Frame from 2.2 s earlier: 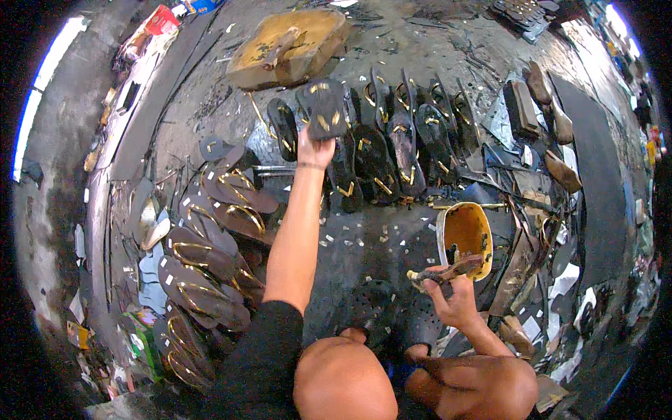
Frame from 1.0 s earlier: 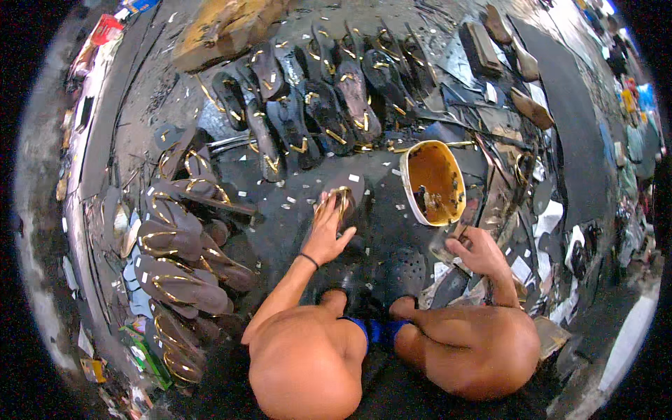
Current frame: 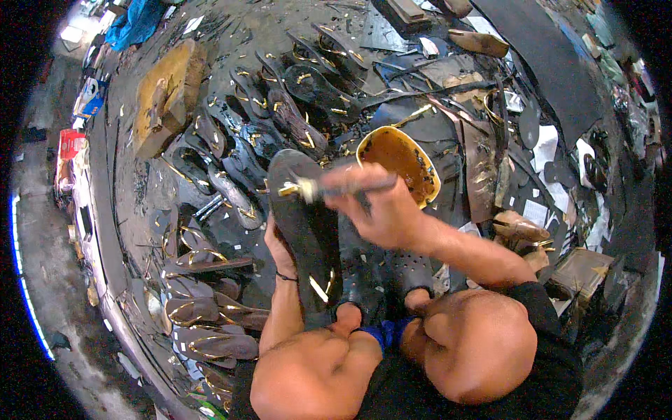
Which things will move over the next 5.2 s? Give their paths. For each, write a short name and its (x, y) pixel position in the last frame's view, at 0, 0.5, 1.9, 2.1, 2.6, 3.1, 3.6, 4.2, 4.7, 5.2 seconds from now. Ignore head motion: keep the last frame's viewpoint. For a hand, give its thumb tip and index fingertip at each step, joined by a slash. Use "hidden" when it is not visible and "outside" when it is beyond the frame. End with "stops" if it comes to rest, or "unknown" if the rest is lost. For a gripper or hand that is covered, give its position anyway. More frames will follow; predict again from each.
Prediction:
wooden-handled glue brush: (346, 186) (361, 109) (323, 137) (336, 254) (327, 291) (350, 320) (343, 313) (339, 220) (394, 212) (424, 150)
brown flip-flop with gold straps: (304, 226) (311, 233) (294, 175) (263, 179) (272, 173) (304, 169) (309, 177) (325, 171) (234, 97) (234, 103)
left hand: (269, 210)/(299, 193) (268, 217)/(309, 188) (254, 171)/(300, 157) (228, 179)/(266, 157) (233, 175)/(278, 160) (271, 162)/(320, 156) (271, 170)/(312, 158) (292, 166)/(336, 163) (221, 122)/(228, 115) (211, 254)/(202, 264)
right hand: (338, 208)/(330, 192) (334, 144)/(330, 129) (312, 176)/(306, 160) (330, 251)/(310, 239) (331, 288)/(308, 280) (340, 301)/(309, 293) (349, 297)/(320, 292) (341, 222)/(313, 223) (383, 232)/(378, 219) (412, 161)/(415, 152)

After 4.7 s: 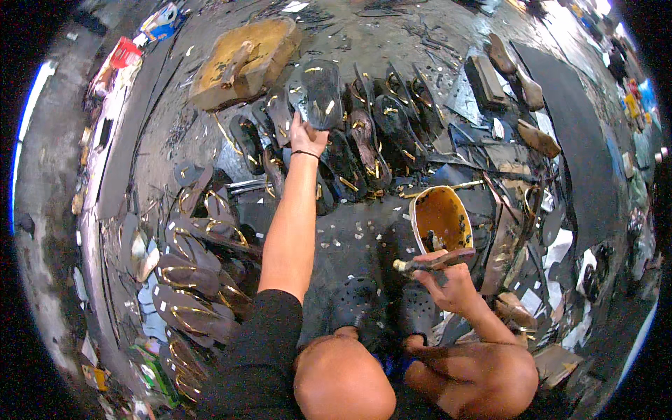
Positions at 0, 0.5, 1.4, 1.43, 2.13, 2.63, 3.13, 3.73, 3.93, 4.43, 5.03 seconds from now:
wooden-handled glue brush: (434, 262) (471, 219) (559, 203) (576, 200) hidden hidden hidden hidden hidden hidden hidden
brown flip-flop with gold straps: hidden hidden (244, 330) (242, 331) hidden (632, 126) hidden (599, 27) (601, 33) hidden (603, 34)
left hand: (300, 111)/(308, 108) (232, 227)/(216, 232) (227, 347)/(228, 347) (221, 350)/(224, 350) unknown
right hand: (418, 275)/(418, 263) (458, 225)/(463, 218) (544, 209)/(548, 200) (562, 206)/(565, 199) unknown

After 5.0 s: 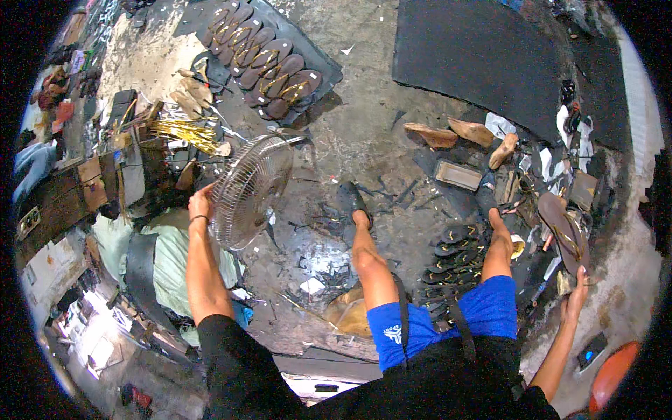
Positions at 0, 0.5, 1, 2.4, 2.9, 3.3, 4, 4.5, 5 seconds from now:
wooden-handled glue brush: (573, 283) (584, 271) (612, 244) (565, 273) (512, 242) (531, 246) (508, 288) (506, 285) (514, 251)
brown flip-flop with gold straps: (564, 233) (578, 211) (613, 200) (522, 314) (494, 274) (494, 274) (498, 289) stops
metal electric fan: (250, 191) (275, 192) (303, 196) hidden hidden hidden hidden hidden hidden
left hand: (210, 195)/(215, 185) (207, 191)/(204, 186) (375, 334)/(367, 337) (526, 327)/(521, 322) (497, 283)/(491, 285) (502, 267)/(495, 265) (490, 297)/(491, 285) (495, 298)/(499, 287) (490, 299)/(489, 291)
right hand: (582, 268)/(576, 264) (593, 255)/(589, 247) (621, 233)/(616, 227) (557, 280)/(556, 275) (512, 246)/(512, 241) (530, 249)/(529, 244) (510, 289)/(507, 291) (507, 289)/(505, 289) (511, 257)/(509, 254)

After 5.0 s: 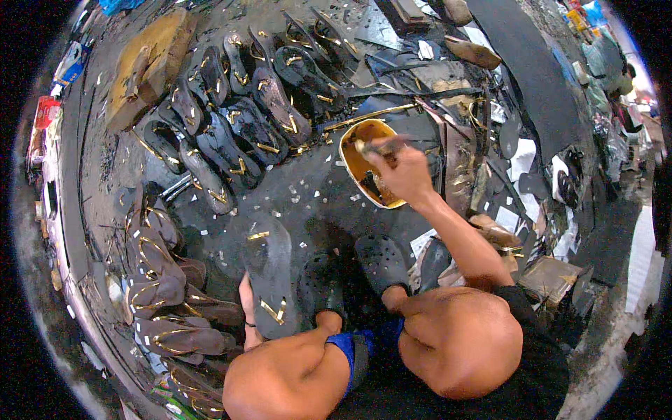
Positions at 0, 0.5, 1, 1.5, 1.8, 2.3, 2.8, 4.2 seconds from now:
wooden-handled glue brush: (394, 145) (411, 175) (301, 252) (288, 292) (315, 339) (317, 295) (441, 120) (431, 202)
brown flip-flop with gold straps: (269, 275) (250, 225) (231, 184) (254, 162) (257, 171) (228, 183) (311, 97) (351, 71)
left hand: (228, 250)/(246, 233) (238, 228)/(268, 218) (212, 205)/(237, 182) (232, 187)/(260, 172) (245, 188)/(270, 176) (214, 198)/(233, 180) (289, 107)/(305, 101) (310, 250)/(302, 234)
right hand: (372, 155)/(374, 144) (392, 204)/(387, 189) (303, 231)/(282, 215) (292, 270)/(274, 271) (303, 295)/(270, 292) (312, 277)/(288, 267) (423, 122)/(425, 113) (422, 220)/(425, 213)

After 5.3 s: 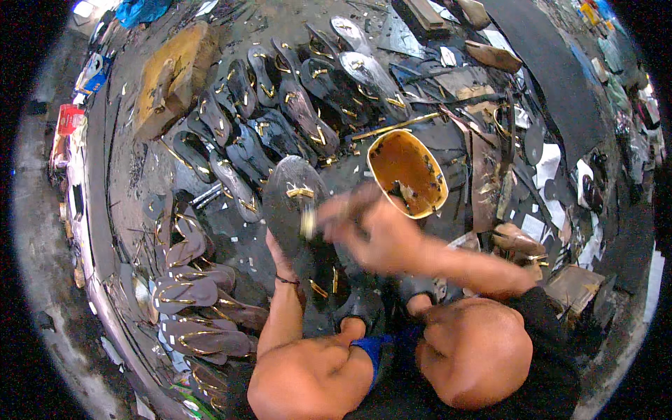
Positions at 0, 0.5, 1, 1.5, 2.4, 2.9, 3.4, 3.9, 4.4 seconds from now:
wooden-handled glue brush: (341, 209) (355, 138) (434, 149) (420, 179) (327, 319) (343, 261) (375, 238) (429, 159) (434, 195)
brown flip-flop with gold straps: (304, 231) (305, 232) (308, 279) (291, 225) (290, 187) (302, 183) (183, 157) (191, 143) (191, 143)
brown flip-flop with gold straps: hidden hidden hidden hidden hidden hidden hidden (177, 281) (325, 247)
left hand: (275, 219)/(305, 196) (264, 219)/(288, 194) (266, 257)/(285, 241) (262, 233)/(293, 222) (268, 193)/(282, 184) (266, 184)/(288, 170) (190, 175)/(194, 166) (164, 254)/(166, 255) (350, 253)/(334, 230)
right hand: (332, 224)/(326, 207) (336, 166)/(333, 150) (419, 161)/(420, 151) (398, 204)/(392, 185) (328, 287)/(307, 277) (341, 274)/(309, 259) (369, 253)/(365, 240) (430, 163)/(438, 157) (432, 199)/(433, 195)

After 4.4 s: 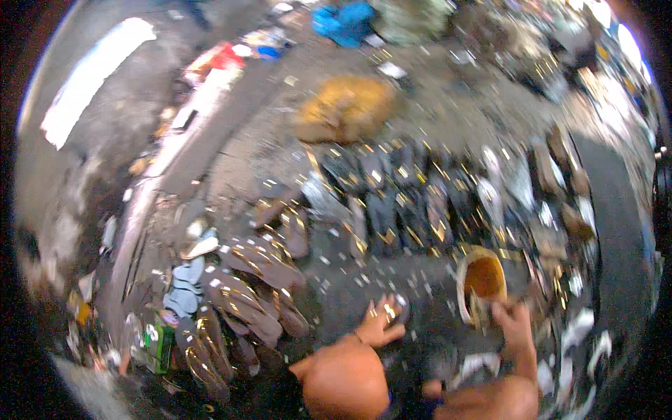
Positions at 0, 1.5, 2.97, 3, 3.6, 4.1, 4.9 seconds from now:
wooden-handled glue brush: (496, 309) (410, 327) (438, 293) (427, 312) (425, 298) (472, 311) (504, 330)
brown flip-flop with gold straps: (388, 313) (379, 273) (394, 248) (394, 244) (427, 264) (426, 158) (431, 158)
left hand: (404, 327)/(403, 304) (356, 255)/(377, 251) (372, 245)/(392, 248) (374, 244)/(393, 247) (398, 254)/(417, 252) (410, 168)/(421, 167) (334, 266)/(325, 255)
right hand: (494, 310)/(494, 310) (413, 326)/(412, 315) (418, 306)/(422, 292) (413, 318)/(415, 304) (417, 305)/(414, 279) (457, 317)/(459, 310) (502, 324)/(512, 319)

